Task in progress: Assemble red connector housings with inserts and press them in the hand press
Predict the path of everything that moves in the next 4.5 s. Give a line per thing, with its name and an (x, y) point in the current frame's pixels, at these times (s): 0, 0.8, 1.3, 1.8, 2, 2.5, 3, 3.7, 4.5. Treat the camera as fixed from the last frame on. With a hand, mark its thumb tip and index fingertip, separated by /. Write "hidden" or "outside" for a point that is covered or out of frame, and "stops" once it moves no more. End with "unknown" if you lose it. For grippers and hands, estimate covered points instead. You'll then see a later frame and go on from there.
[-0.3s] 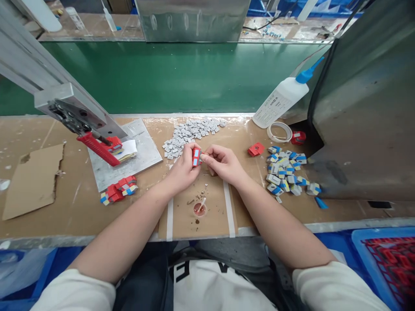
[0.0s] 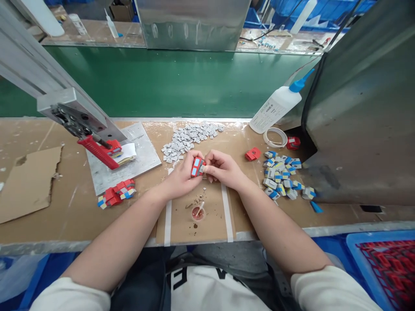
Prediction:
red connector housing with blue and gray inserts: (198, 167) (195, 163) (195, 163) (195, 164) (195, 161) (191, 160) (187, 158) (194, 153) (198, 164)
thin wooden applicator stick: (200, 209) (200, 209) (200, 209) (200, 209) (200, 209) (200, 209) (200, 209) (195, 208) (214, 168)
left hand: (202, 174)/(201, 163) (198, 167)/(202, 156) (197, 170)/(203, 157) (196, 171)/(200, 157) (193, 169)/(198, 154) (192, 164)/(195, 154) (185, 154)/(190, 149) (205, 162)/(197, 146) (208, 177)/(203, 159)
right hand: (200, 168)/(208, 168) (203, 165)/(204, 170) (200, 170)/(198, 174) (199, 168)/(202, 176) (200, 166)/(202, 173) (198, 165)/(202, 173) (199, 188)/(217, 189) (199, 210)/(213, 208) (218, 162)/(234, 170)

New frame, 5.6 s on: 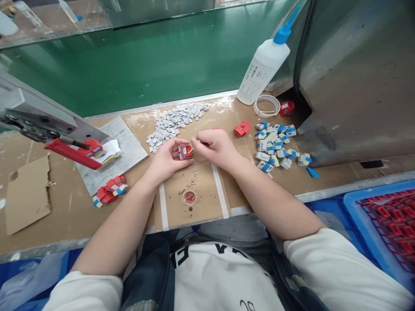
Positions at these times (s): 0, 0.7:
thin wooden applicator stick: (193, 149) (188, 188)
right hand: (193, 141)/(209, 147) (185, 185)/(204, 180)

